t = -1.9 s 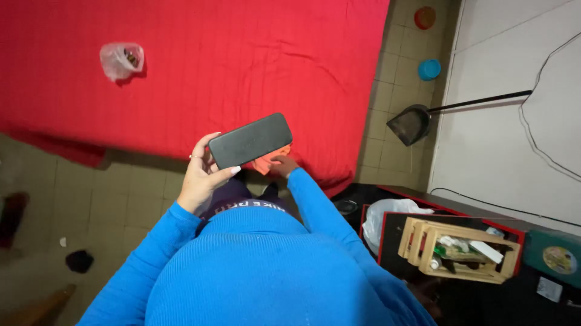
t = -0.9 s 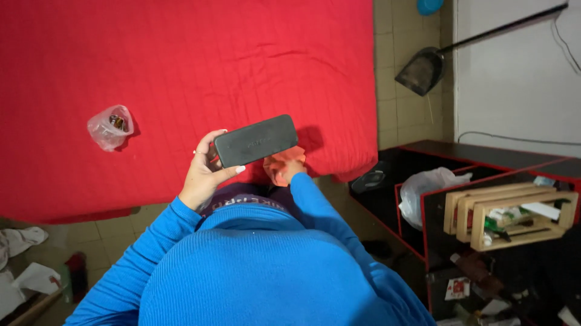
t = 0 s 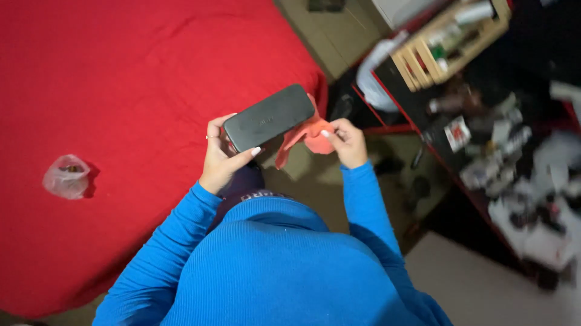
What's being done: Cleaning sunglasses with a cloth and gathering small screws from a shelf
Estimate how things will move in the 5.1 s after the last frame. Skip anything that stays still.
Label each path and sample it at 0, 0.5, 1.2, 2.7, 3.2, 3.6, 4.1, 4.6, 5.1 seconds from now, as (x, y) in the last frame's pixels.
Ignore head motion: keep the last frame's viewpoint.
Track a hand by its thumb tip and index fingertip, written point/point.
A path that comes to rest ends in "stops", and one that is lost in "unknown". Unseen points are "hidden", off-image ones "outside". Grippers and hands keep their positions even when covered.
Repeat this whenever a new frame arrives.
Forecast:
black glasses case: (269, 119) (366, 228) (445, 289) outside outside outside outside outside outside
orange cleaning cloth: (304, 134) (404, 258) (452, 300) outside outside outside outside outside outside
left hand: (254, 149)/(230, 117) (346, 252)/(340, 207) (405, 292)/(427, 256) outside/(485, 321) outside/(473, 317) (417, 318)/outside (435, 323)/outside outside outside
right hand: (325, 132)/(325, 127) (422, 263)/(422, 256) (415, 299)/(444, 284) outside outside outside outside outside outside

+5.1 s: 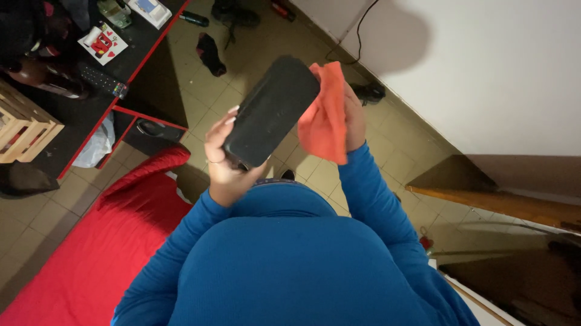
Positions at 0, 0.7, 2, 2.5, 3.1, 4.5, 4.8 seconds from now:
black glasses case: (271, 111) (268, 105) (268, 119) (272, 122) (259, 120) (275, 162) (275, 150)
orange cleaning cloth: (325, 113) (318, 96) (325, 124) (315, 135) (304, 136) (291, 134) (312, 122)
left hand: (270, 151)/(231, 119) (268, 147)/(237, 121) (225, 128)/(240, 122) (236, 132)/(238, 124) (243, 138)/(236, 115) (285, 149)/(274, 119) (290, 175)/(267, 123)
right hand: (334, 91)/(329, 66) (327, 99)/(329, 77) (337, 106)/(330, 97) (306, 125)/(313, 95) (292, 134)/(308, 93) (295, 150)/(271, 126) (312, 114)/(301, 106)

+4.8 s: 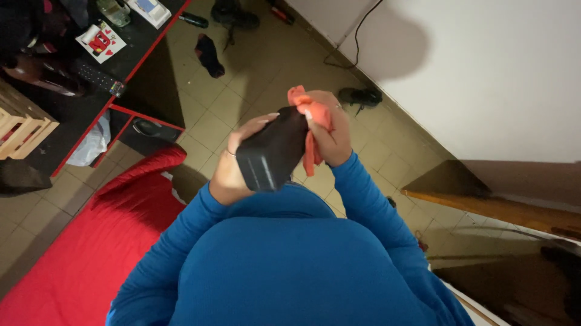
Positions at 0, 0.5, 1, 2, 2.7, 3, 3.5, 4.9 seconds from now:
black glasses case: (273, 149) (258, 125) (267, 138) (276, 138) (261, 136) (253, 134) (223, 121) (220, 8)
orange cleaning cloth: (310, 122) (320, 122) (308, 164) (336, 161) (320, 168) (310, 166) (278, 156) (293, 37)
left hand: (287, 175)/(266, 121) (260, 140)/(255, 136) (274, 138)/(259, 127) (242, 134)/(264, 125) (211, 126)/(249, 105) (213, 121)/(253, 99) (191, 101)/(218, 90) (196, 48)/(186, 19)
right hand: (310, 114)/(300, 106) (324, 109)/(323, 87) (269, 170)/(270, 127) (300, 147)/(300, 124) (292, 149)/(284, 129) (270, 149)/(268, 126) (236, 144)/(246, 105) outside

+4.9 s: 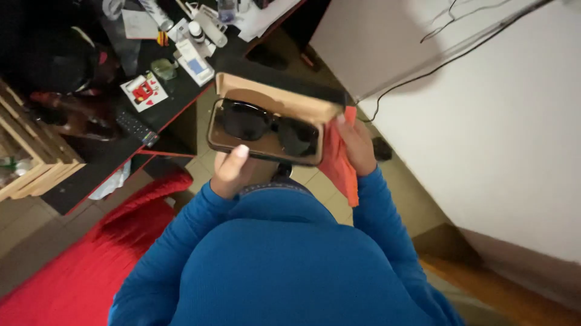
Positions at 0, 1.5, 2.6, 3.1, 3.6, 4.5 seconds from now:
black glasses case: (275, 120) outside outside outside outside outside
orange cleaning cloth: (340, 158) outside outside outside outside outside
left hand: (245, 149)/(240, 120) (242, 17)/outside outside outside outside outside
right hand: (339, 120)/(326, 118) outside outside outside outside outside

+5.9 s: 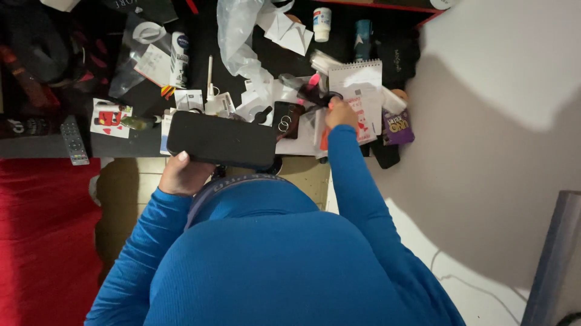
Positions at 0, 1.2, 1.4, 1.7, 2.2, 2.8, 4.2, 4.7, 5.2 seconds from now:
black glasses case: (221, 140) (103, 257) (179, 206) (174, 214) (33, 296) (106, 265) (128, 257) (135, 236) (171, 94)
orange cleaning cloth: (327, 136) (294, 216) (280, 218) (269, 218) (270, 227) (302, 212) (293, 204) (290, 200) (313, 200)
black sunglasses with purple-tinted lenses: (320, 96) (223, 170) (194, 178) (187, 184) (178, 188) (296, 168) (349, 184) (347, 172) (365, 146)
left hand: (186, 154)/(197, 124) (151, 192)/(207, 144) (181, 176)/(206, 146) (190, 180)/(209, 151) (161, 188)/(188, 138) (155, 189)/(197, 130) (162, 181)/(203, 132) (165, 171)/(196, 121) (183, 77)/(169, 65)
right hand: (330, 110)/(331, 106) (269, 182)/(285, 183) (260, 194)/(275, 191) (251, 208)/(260, 202) (246, 212)/(258, 213) (269, 187)/(296, 192) (280, 179)/(302, 183) (288, 174)/(308, 182) (349, 168)/(348, 167)

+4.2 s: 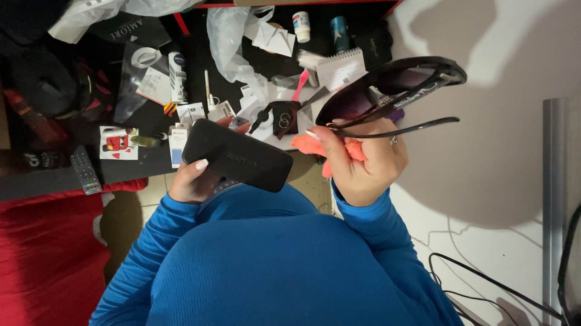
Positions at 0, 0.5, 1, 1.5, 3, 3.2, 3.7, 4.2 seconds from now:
black glasses case: (238, 155) (235, 144) (206, 73) (233, 67) (236, 92) stops
orange cleaning cloth: (331, 148) (328, 144) (341, 156) (345, 181) (338, 199) (342, 208) (342, 212) (336, 163)
black sunglasses with purple-tinted lenses: (389, 93) (385, 85) (384, 82) (359, 111) (314, 137) (297, 161) (290, 200) (285, 155)
left hand: (203, 161)/(228, 116) (204, 152)/(220, 108) (196, 79)/(182, 71) (227, 53)/(200, 71) (240, 94)/(244, 59) (265, 178)/(268, 93) (270, 215)/(287, 182) (288, 178)/(278, 145)
right hand: (317, 127)/(337, 127) (323, 121)/(342, 124) (369, 118)/(367, 119) (354, 136)/(345, 136) (326, 163)/(323, 159) (316, 188)/(326, 191) (308, 202)/(324, 199) (339, 148)/(355, 148)

